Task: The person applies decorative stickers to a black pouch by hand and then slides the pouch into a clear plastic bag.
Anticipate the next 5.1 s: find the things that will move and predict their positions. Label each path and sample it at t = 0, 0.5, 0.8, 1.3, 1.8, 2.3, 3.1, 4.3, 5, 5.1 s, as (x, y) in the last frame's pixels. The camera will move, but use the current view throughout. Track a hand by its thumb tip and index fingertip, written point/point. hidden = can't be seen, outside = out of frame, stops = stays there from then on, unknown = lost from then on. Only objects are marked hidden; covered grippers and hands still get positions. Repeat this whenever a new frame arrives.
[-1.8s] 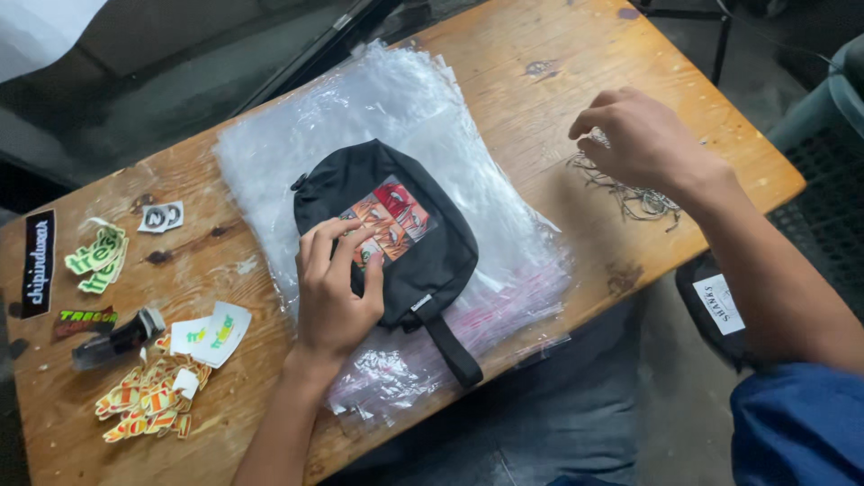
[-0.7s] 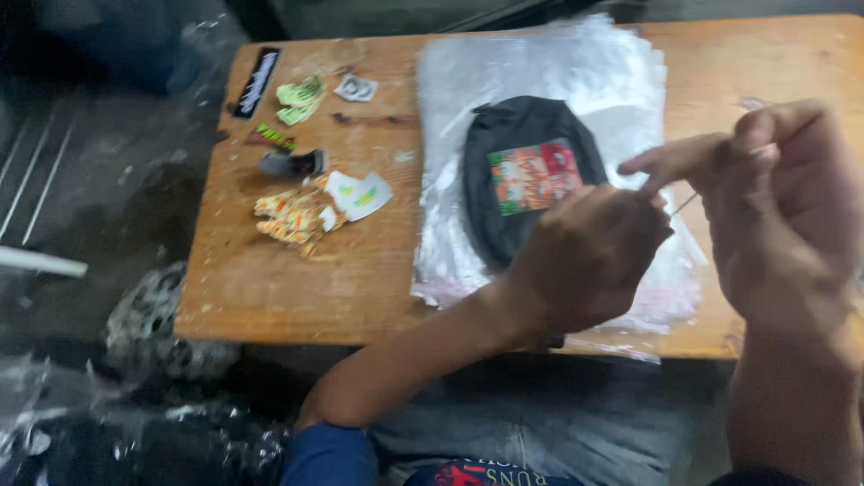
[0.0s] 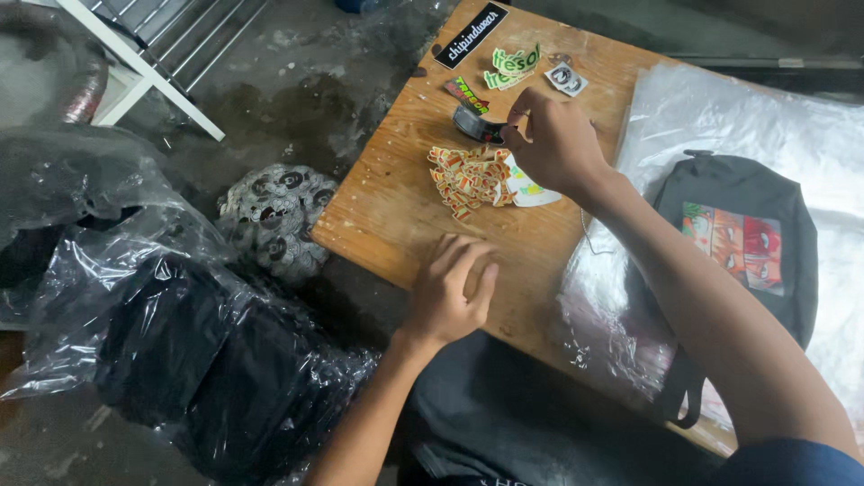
stack of skull-and-crossbones tags: hidden hidden hidden hidden hidden hidden (350, 347) (431, 250) (410, 258) (412, 254)
single skull-and-crossbones tag: hidden hidden hidden hidden hidden hidden hidden (425, 244) (400, 253) (402, 249)
thin braided string: (586, 227) hidden hidden hidden hidden hidden hidden (485, 327) (478, 321) (478, 320)
left hand: (492, 263)/(495, 250) (498, 276)/(492, 254) (412, 340)/(417, 337) (407, 284)/(411, 285) (405, 276)/(408, 280) (409, 279)/(409, 279) (324, 356)/(327, 342) (399, 244)/(397, 233) (417, 314)/(371, 248) (421, 307)/(371, 251)
right hand: (508, 130)/(515, 121) (565, 144)/(567, 143) (486, 379)/(478, 379) (406, 308)/(401, 296) (377, 274)/(381, 265) (385, 272)/(391, 266) (335, 359)/(350, 368) (426, 254)/(471, 258) (414, 257)/(445, 255) (419, 252)/(443, 242)

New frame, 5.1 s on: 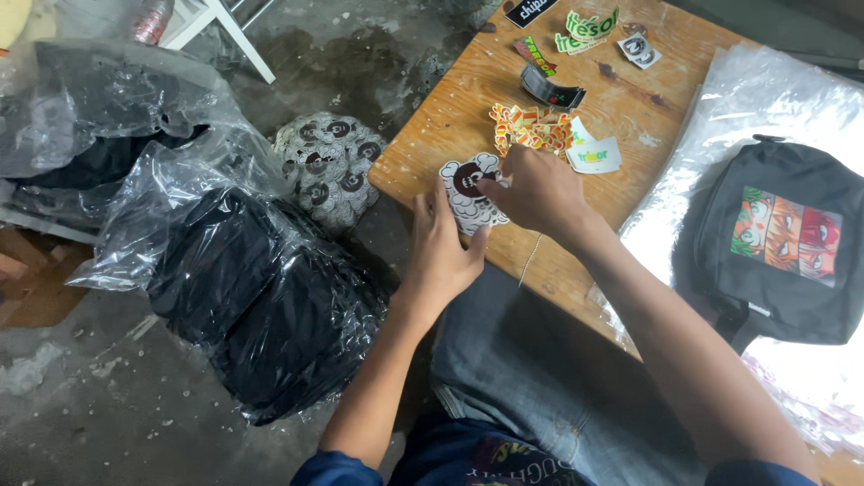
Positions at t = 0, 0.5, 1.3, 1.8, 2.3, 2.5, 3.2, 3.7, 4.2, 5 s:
stack of skull-and-crossbones tags: (473, 190) (504, 193) stops
single skull-and-crossbones tag: (470, 180) (599, 158) outside outside outside outside outside outside outside outside
thin braided string: (531, 257) (644, 241) outside (861, 300) outside outside outside outside hidden hidden
left hand: (484, 232)/(440, 178) (559, 203)/(522, 138) outside outside outside outside outside (779, 328)/(837, 320) (827, 336)/(834, 311) (799, 273)/(783, 284)
right hand: (485, 184)/(506, 181) (619, 160)/(620, 168) outside outside outside outside outside outside (792, 363)/(810, 348) (770, 322)/(805, 315)

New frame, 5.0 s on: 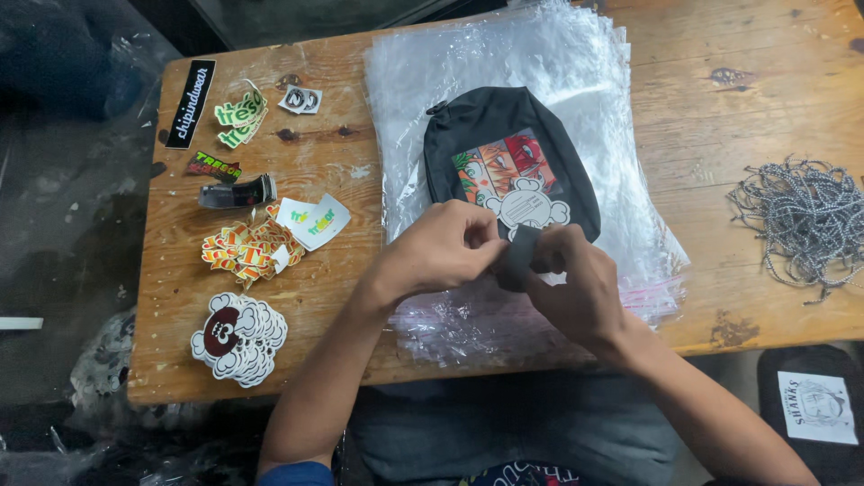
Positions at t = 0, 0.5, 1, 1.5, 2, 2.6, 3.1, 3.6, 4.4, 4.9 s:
thin braided string: hidden (556, 258) (531, 209) (539, 196) (531, 195) (522, 193) (518, 199) (524, 202) (527, 228) (529, 212)
left hand: (495, 238)/(495, 253) (527, 198)/(516, 212) (528, 215)/(525, 207) (534, 204)/(511, 202) (527, 200)/(522, 195) (521, 191)/(523, 188) (522, 198)/(523, 192) (514, 200)/(526, 190) (521, 210)/(527, 217) (527, 207)/(538, 204)
right hand: (532, 268)/(541, 252) (572, 246)/(562, 227) (541, 202)/(538, 208) (550, 179)/(544, 170) (539, 187)/(535, 179) (532, 195)/(522, 182) (527, 199)/(518, 189) (530, 202)/(528, 198) (536, 222)/(550, 222) (535, 200)/(539, 212)

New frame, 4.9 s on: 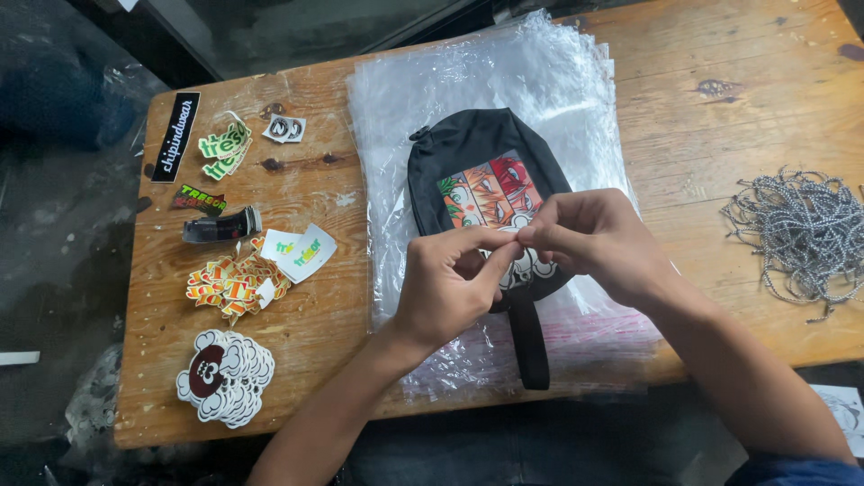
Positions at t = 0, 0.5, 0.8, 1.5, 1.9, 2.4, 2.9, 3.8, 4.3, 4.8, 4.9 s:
black pouch with anime print: (494, 204) (494, 204) (494, 204) (494, 204) (494, 204) (494, 204) (494, 204) (505, 207) (633, 276) (672, 344) (676, 345)
single skull-and-crossbones tag: (521, 259) (521, 259) (521, 259) (521, 259) (521, 259) (521, 259) (510, 262) (575, 232) stops
thin braided string: (517, 243) (510, 244) (509, 255) (506, 247) (514, 240) (515, 240) (508, 270) (724, 419) stops
clear plastic bag: hidden hidden hidden hidden hidden hidden hidden (479, 291) (479, 291) (497, 238) (501, 240)
left hand: (511, 244)/(522, 241) (500, 235)/(509, 238) (504, 237)/(507, 241) (498, 226)/(505, 234) (505, 232)/(512, 239) (503, 242)/(505, 247) (488, 251)/(483, 257) (464, 209)/(400, 183) (552, 269)/(545, 312) (508, 354)/(496, 322) (507, 349)/(497, 326)
right hand: (521, 233)/(526, 245) (515, 239)/(516, 235) (512, 244)/(511, 252) (514, 235)/(507, 229) (525, 221)/(522, 216) (530, 234)/(530, 230) (547, 263)/(507, 241) (573, 209)/(580, 194) (704, 330)/(700, 293) (743, 404)/(750, 363) (749, 407)/(758, 363)

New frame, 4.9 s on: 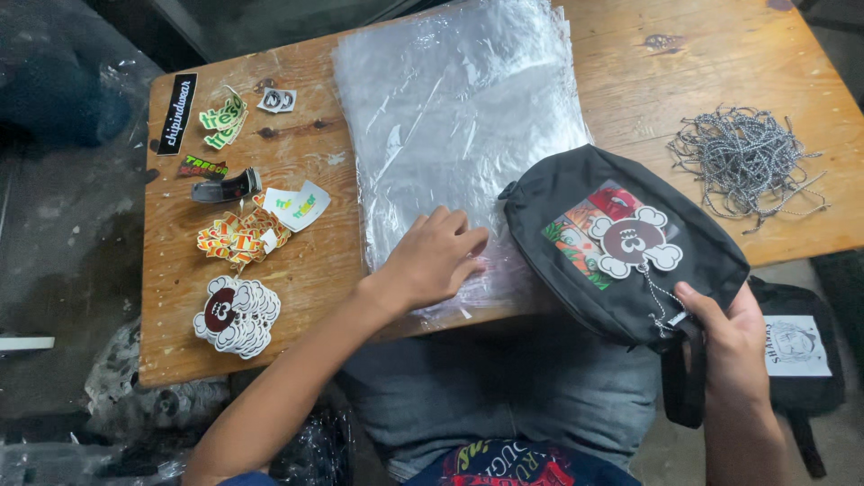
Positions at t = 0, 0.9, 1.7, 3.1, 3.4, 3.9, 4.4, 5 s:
black pouch with anime print: (621, 243) (614, 290) (513, 151) (522, 122) (509, 118) stops
clear plastic bag: (466, 155) (481, 160) (512, 170) (499, 155) (488, 159) (483, 152) (471, 160) (471, 160)
left hand: (483, 269)/(474, 249) (468, 212)/(460, 215) (506, 237)/(509, 240) (425, 275)/(424, 267) (427, 314)/(411, 276) (494, 177)/(484, 128) (416, 221)/(411, 196) (318, 312)/(332, 300)
right hand: (682, 288)/(691, 255) (699, 318)/(693, 302) (545, 184)/(547, 170) (558, 191)/(578, 191) (536, 297)/(539, 277) (507, 170)/(509, 122) (410, 169)/(409, 144) (306, 186)/(311, 183)

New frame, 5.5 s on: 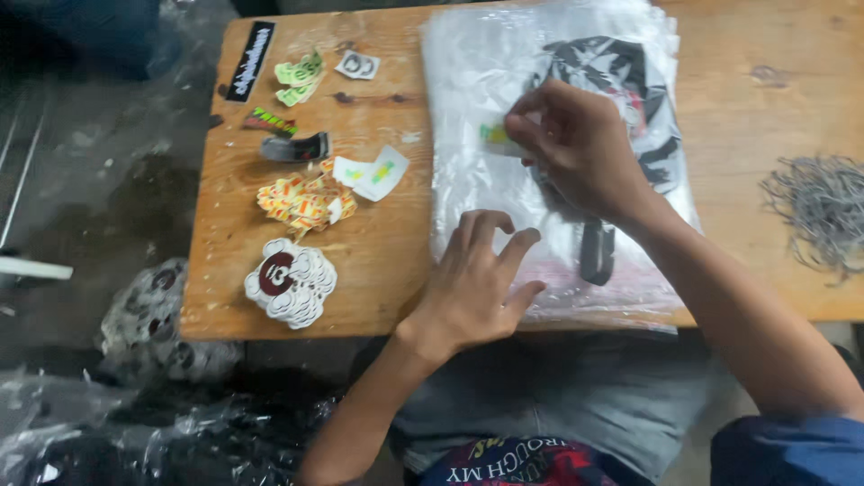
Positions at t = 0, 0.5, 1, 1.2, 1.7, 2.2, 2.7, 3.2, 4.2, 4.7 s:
white sticker with green lettering: (502, 136) (683, 316) (642, 116) hidden hidden hidden hidden (627, 101) stops
clear plastic bag: (564, 165) (588, 160) (605, 157) (605, 154) (598, 156) (597, 156) (596, 157) (582, 158) (579, 159) (572, 141)
left hand: (538, 285)/(533, 235) (565, 244)/(577, 232) (610, 222)/(632, 223) (595, 224)/(630, 222) (587, 227)/(627, 222) (583, 233)/(624, 226) (578, 241)/(613, 236) (485, 274)/(503, 250) (475, 282)/(510, 258) (488, 221)/(501, 230)
right hand: (508, 124)/(514, 121) (704, 341)/(701, 314) (600, 178)/(618, 123) (572, 161)/(614, 134) (583, 191)/(589, 198) (540, 137)/(606, 96) (532, 142)/(586, 92) (623, 325)/(665, 275) (704, 305)/(700, 255) (698, 222)/(676, 219)

